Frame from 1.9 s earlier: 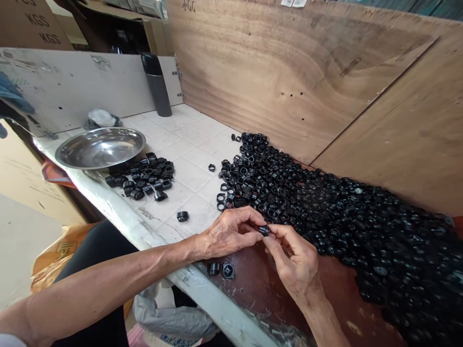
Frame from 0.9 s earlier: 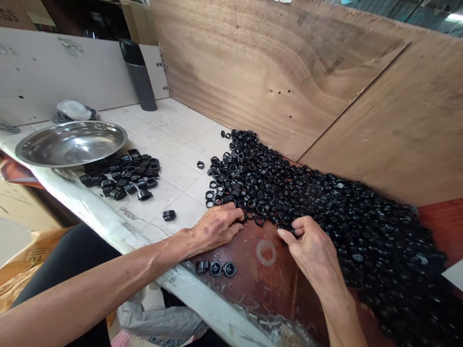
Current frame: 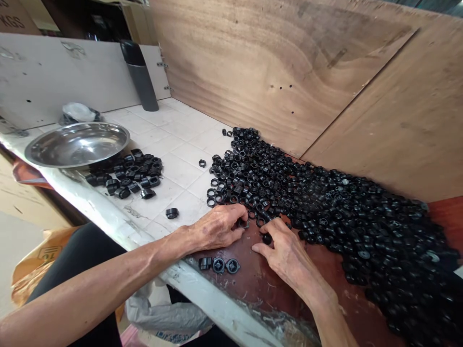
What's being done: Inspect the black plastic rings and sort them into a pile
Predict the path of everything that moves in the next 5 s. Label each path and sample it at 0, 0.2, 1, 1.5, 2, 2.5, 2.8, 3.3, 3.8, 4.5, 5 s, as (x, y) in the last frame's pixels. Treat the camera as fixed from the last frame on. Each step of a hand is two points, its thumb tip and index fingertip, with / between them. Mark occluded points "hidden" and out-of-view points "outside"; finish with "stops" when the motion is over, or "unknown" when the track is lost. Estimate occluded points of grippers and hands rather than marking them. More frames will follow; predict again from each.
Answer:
black plastic ring: (242, 224) (244, 224) (256, 223) (255, 227) (255, 225) stops
left hand: (241, 227)/(247, 223) (243, 229)/(253, 221) (257, 230)/(258, 221) (254, 232)/(259, 225) (258, 231)/(259, 223) stops
right hand: (259, 241)/(261, 238) (265, 242)/(258, 234) (260, 226)/(263, 215) (263, 224)/(261, 241) (264, 223)/(262, 239) (265, 224)/(262, 225) (261, 228)/(257, 220) (263, 227)/(258, 221) (262, 226)/(263, 216) (265, 225)/(263, 222) (262, 226)/(262, 213)

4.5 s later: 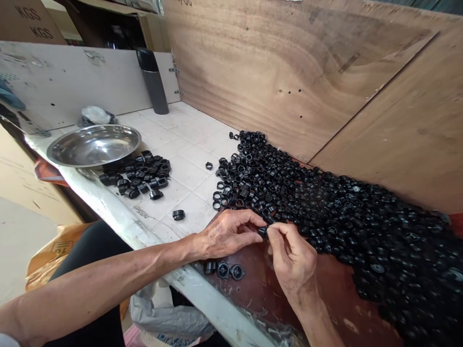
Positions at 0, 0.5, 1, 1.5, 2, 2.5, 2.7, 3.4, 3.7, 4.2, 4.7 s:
black plastic ring: (263, 231) (263, 229) (262, 231) (262, 228) (262, 229) (262, 228) (261, 232) (250, 250) hidden hidden hidden
black plastic ring: hidden hidden hidden hidden hidden hidden hidden hidden hidden (248, 226) (260, 228)
left hand: (263, 238)/(265, 229) (262, 235)/(264, 226) (262, 236)/(265, 227) (263, 234)/(264, 226) (263, 235)/(265, 227) (263, 235)/(264, 228) (260, 236)/(264, 230) (247, 255)/(258, 256) (254, 237)/(243, 239) (248, 230)/(254, 222) (259, 236)/(261, 221)
right hand: (272, 232)/(269, 228) (268, 233)/(268, 219) (269, 231)/(264, 232) (268, 233)/(266, 227) (264, 233)/(263, 239) (268, 234)/(266, 229) (265, 229)/(264, 236) (280, 230)/(286, 243) (304, 240)/(303, 242) (276, 231)/(276, 230) (270, 231)/(269, 225)

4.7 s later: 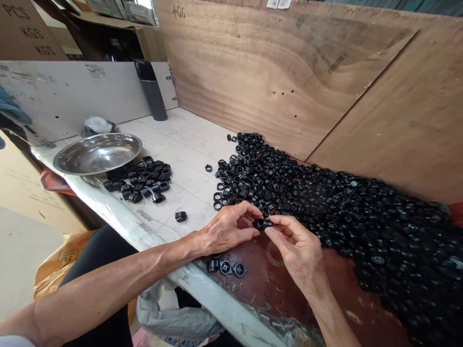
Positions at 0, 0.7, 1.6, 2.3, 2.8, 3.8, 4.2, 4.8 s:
black plastic ring: (260, 225) (264, 225) (264, 227) (264, 228) (266, 223) (262, 223) (262, 223) (242, 255)
left hand: (259, 233)/(261, 219) (261, 231)/(266, 223) (263, 234)/(269, 223) (263, 235)/(270, 225) (261, 228)/(266, 218) (262, 229)/(264, 222) (262, 228)/(263, 222) (267, 240)/(258, 237)
right hand: (269, 227)/(269, 221) (268, 228)/(271, 216) (270, 226)/(275, 214) (270, 226)/(273, 245) (273, 227)/(269, 235) (268, 225)/(266, 226) (267, 229)/(265, 227) (301, 226)/(310, 225)

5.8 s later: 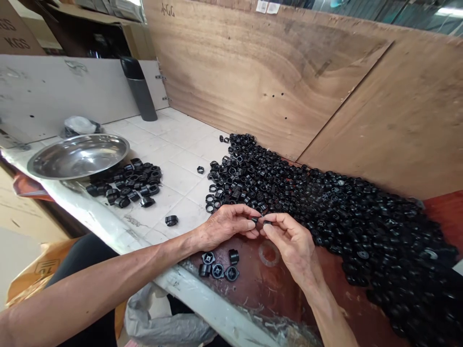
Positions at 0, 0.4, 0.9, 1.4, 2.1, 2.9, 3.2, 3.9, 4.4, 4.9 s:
black plastic ring: (258, 223) (258, 222) (258, 224) (256, 224) (257, 224) (255, 222) (255, 225) (247, 274) stops
left hand: (258, 223)/(260, 217) (259, 227)/(258, 218) (259, 231)/(258, 222) (259, 229)/(257, 220) (258, 230)/(257, 221) (257, 226)/(256, 218) (256, 229)/(258, 224) (251, 228)/(254, 220) (248, 228)/(248, 228) (249, 231)/(259, 218)
right hand: (266, 224)/(264, 220) (263, 227)/(263, 219) (260, 225)/(260, 226) (263, 229)/(259, 225) (264, 226)/(265, 248) (260, 229)/(260, 231) (257, 228)/(256, 227) (289, 226)/(289, 224) (281, 222)/(284, 222) (264, 230)/(265, 224)

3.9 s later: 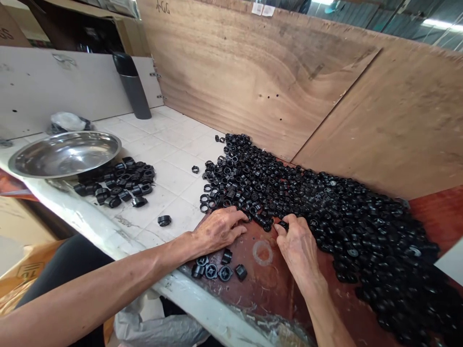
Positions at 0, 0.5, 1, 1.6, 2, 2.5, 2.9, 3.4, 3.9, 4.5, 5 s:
left hand: (245, 228)/(248, 220) (241, 228)/(242, 228) (243, 231)/(252, 218) (244, 233)/(253, 223) (250, 233)/(252, 218) (247, 232)/(252, 223) (247, 231)/(250, 220) (249, 234)/(251, 224) (251, 229)/(250, 221) (250, 230)/(250, 222) (245, 233)/(253, 228)
right hand: (282, 226)/(282, 224) (274, 221)/(277, 222) (258, 230)/(259, 224) (255, 227)/(260, 230) (254, 229)/(256, 225) (253, 228)/(255, 222) (253, 230)/(250, 226) (254, 227)/(251, 228) (257, 228)/(253, 226) (255, 227)/(251, 220) (252, 223)/(251, 230)

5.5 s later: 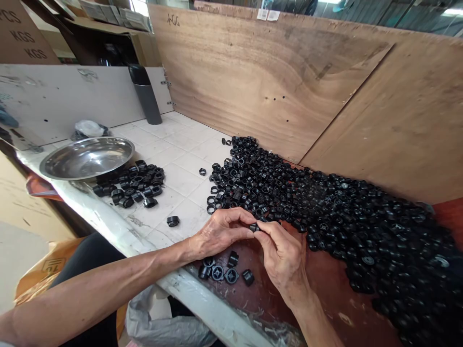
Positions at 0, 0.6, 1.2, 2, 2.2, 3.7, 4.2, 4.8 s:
left hand: (256, 234)/(255, 227) (256, 231)/(252, 222) (258, 237)/(258, 227) (256, 230)/(253, 223) (256, 232)/(254, 224) (251, 296)/(251, 268) (206, 237)/(213, 236) (205, 214)/(207, 190)
right hand: (261, 231)/(254, 226) (262, 231)/(254, 223) (262, 229)/(263, 217) (260, 234)/(260, 238) (261, 233)/(260, 225) (245, 264)/(245, 273) (250, 259)/(247, 249) (296, 239)/(294, 229)

